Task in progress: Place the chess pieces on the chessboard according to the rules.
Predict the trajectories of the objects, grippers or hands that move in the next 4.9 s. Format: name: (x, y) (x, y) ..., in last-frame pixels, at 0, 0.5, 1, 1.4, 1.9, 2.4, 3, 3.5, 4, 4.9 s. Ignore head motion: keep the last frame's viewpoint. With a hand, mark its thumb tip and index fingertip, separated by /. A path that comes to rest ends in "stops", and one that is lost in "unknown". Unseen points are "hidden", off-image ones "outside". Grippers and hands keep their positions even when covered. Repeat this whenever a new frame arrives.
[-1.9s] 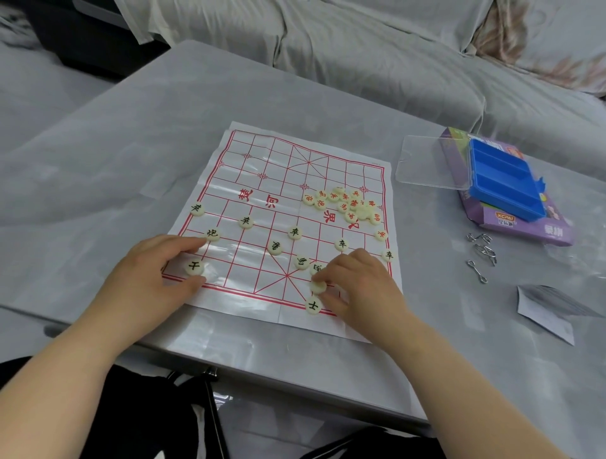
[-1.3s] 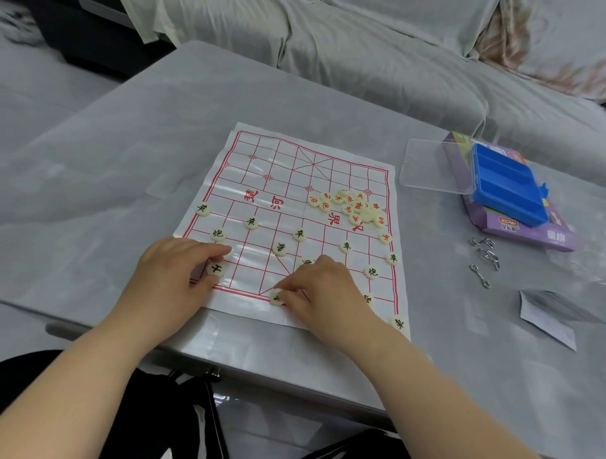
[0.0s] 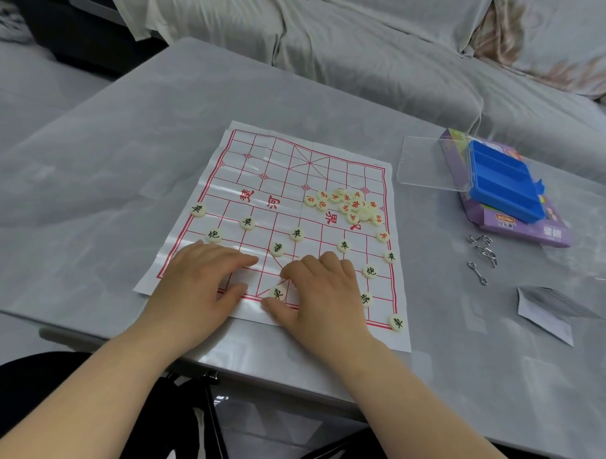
round chess piece, black 車 chariot: (278, 293) (277, 295) (277, 294) (268, 284) (230, 272) stops
round chess piece, black 將 general: (365, 300) (365, 300) (365, 300) (367, 295) (282, 303) stops
round chess piece, black 象 elephant: (346, 286) (346, 286) (346, 286) (346, 286) (346, 286) (346, 286) (346, 286) (344, 286) (345, 285) (342, 315)
left hand: (245, 280)/(252, 265) (271, 292)/(270, 276) (294, 307)/(290, 286) (272, 296)/(283, 272) (228, 278)/(248, 252) (253, 276)/(256, 257) (289, 310)/(287, 291) (292, 309)/(288, 297) (296, 312)/(290, 296) (297, 312)/(291, 290)
right hand: (266, 291)/(285, 286) (347, 283)/(344, 279) (362, 304)/(368, 294) (359, 299)/(366, 291) (281, 303)/(280, 295) (300, 296)/(303, 274) (318, 314)/(322, 299) (335, 296)/(336, 286) (338, 277)/(341, 254) (335, 290)/(348, 277)

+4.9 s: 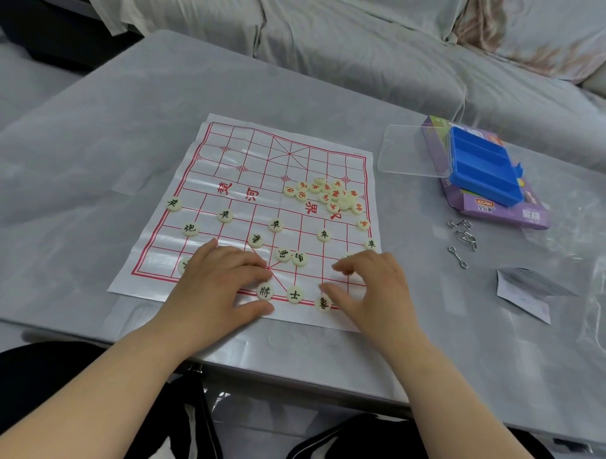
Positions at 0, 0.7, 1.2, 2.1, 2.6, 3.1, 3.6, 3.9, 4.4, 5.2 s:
round chess piece, black 士 advisor: (184, 265) (184, 265) (184, 265) (184, 265) (184, 265) (184, 265) (186, 265) (239, 289) (241, 286) (230, 284)
round chess piece, black 馬 horse: (299, 258) (305, 257) (371, 301) (354, 306) hidden hidden hidden hidden hidden hidden
left hand: (274, 301)/(270, 281) (273, 302)/(269, 282) (287, 289)/(270, 275) (296, 291)/(272, 277) (248, 289)/(245, 244) (216, 273)/(207, 236) (196, 270)/(200, 237) (238, 301)/(267, 253) (252, 290)/(253, 248) (217, 272)/(215, 241)
right hand: (312, 279)/(327, 265) (293, 248)/(295, 234) (367, 304)/(354, 281) (345, 303)/(343, 274) (288, 247)/(290, 227) (269, 245)/(270, 233) (268, 245)/(269, 232) (270, 245)/(270, 232) (278, 247)/(276, 227) (279, 247)/(275, 230)

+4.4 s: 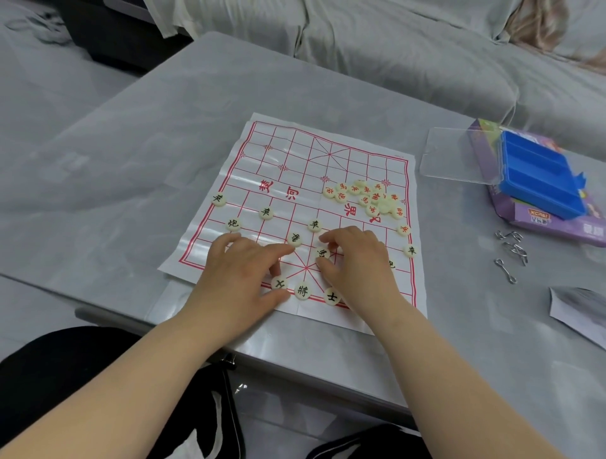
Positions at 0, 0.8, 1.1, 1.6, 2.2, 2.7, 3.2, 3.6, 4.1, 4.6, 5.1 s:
round chess piece, black 車 chariot: (250, 260) (250, 260) (250, 260) (250, 260) (250, 260) (250, 260) (179, 260) (173, 264) (173, 264) hidden hidden
round chess piece, black 馬 horse: (323, 254) (323, 253) (299, 262) (214, 266) (208, 270) (206, 272) (200, 269) (204, 270) (211, 270) stops
left hand: (290, 288)/(293, 247) (260, 268)/(256, 238) (222, 253)/(221, 217) (172, 236)/(179, 211) (174, 260)/(192, 221) (203, 265)/(208, 226) (179, 279)/(191, 210) (179, 277)/(189, 205) (208, 255)/(205, 203) (245, 294)/(257, 229) (252, 291)/(261, 236)
right hand: (317, 247)/(315, 227) (318, 248)/(314, 231) (294, 254)/(287, 230) (209, 277)/(209, 255) (200, 281)/(202, 266) (254, 253)/(258, 227) (176, 256)/(186, 240) (189, 269)/(200, 244) (233, 252)/(235, 224) (388, 260)/(388, 246) (409, 272)/(407, 258)

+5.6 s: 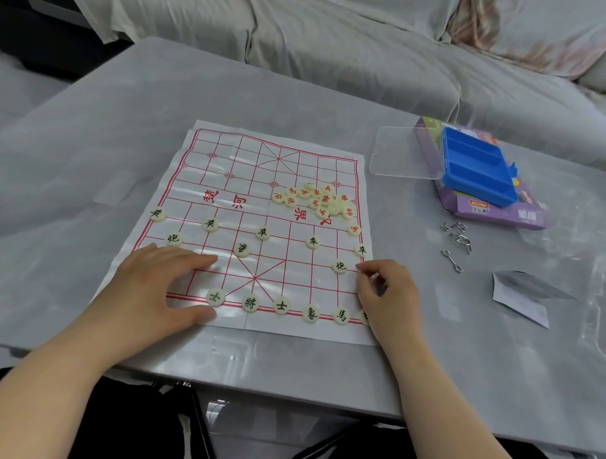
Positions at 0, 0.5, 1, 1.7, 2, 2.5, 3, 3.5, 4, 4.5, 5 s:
round chess piece, black 象 elephant: (241, 249) (241, 249) (241, 249) (241, 249) (241, 249) (241, 249) (241, 249) (239, 250) (235, 259) (188, 282) (186, 293)
left hand: (217, 314)/(226, 255) (189, 257)/(201, 240) (177, 252)/(198, 241) (169, 248)/(196, 239) (148, 248)/(179, 237) (139, 248)/(165, 240) (135, 248)/(155, 239) (126, 247)/(140, 233) (128, 249)/(143, 234) (159, 290)/(158, 249) (157, 288)/(157, 270)
right hand: (362, 272)/(355, 262) (371, 268)/(362, 258) (354, 262)/(344, 259) (344, 268)/(337, 245) (338, 267)/(333, 250) (338, 266)/(338, 253) (315, 252)/(312, 232) (223, 250)/(226, 239) (224, 262)/(217, 246) (177, 278)/(170, 260) (177, 288)/(169, 270)

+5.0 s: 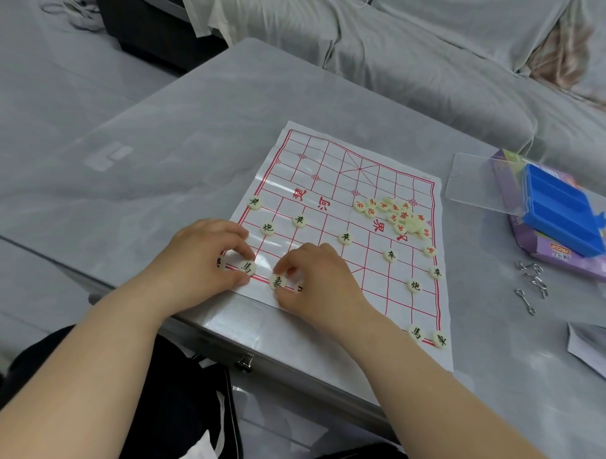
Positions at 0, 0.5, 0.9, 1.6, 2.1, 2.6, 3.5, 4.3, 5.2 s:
round chess piece, red 兵 soldier: (401, 228) (401, 228) (401, 228) (401, 228) (401, 228) (400, 230) (305, 186) (299, 182) (278, 163)
left hand: (252, 271)/(260, 255) (281, 282)/(284, 253) (325, 296)/(327, 268) (346, 300)/(336, 253) (335, 201)/(345, 197) (284, 161)/(283, 153) (274, 152)/(274, 153) stops
right hand: (274, 275)/(266, 256) (345, 290)/(337, 267) (330, 309)/(331, 302) (357, 295)/(356, 275) (439, 250)/(429, 238) (399, 221)/(393, 207) (297, 179)/(296, 170) (292, 173)/(285, 165) (363, 185)/(355, 175)

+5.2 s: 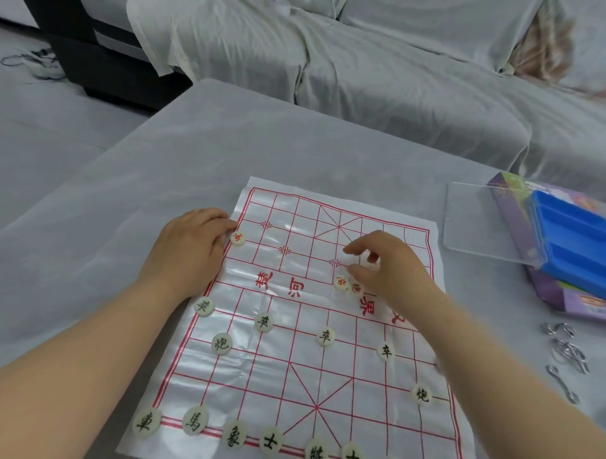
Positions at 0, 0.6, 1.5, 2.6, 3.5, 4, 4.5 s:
round chess piece, red 兵 soldier: (373, 275) (373, 274) (281, 254) (286, 249) stops
left hand: (225, 229)/(230, 223) (224, 230)/(231, 222) (230, 229)/(231, 226) (233, 230)/(233, 221) (233, 233)/(235, 220) stops
right hand: (344, 258)/(334, 243) (367, 267)/(361, 252) (273, 252)/(270, 238) (386, 266)/(376, 253) (349, 279)/(341, 250) (385, 285)/(382, 261) (389, 293)/(385, 272)

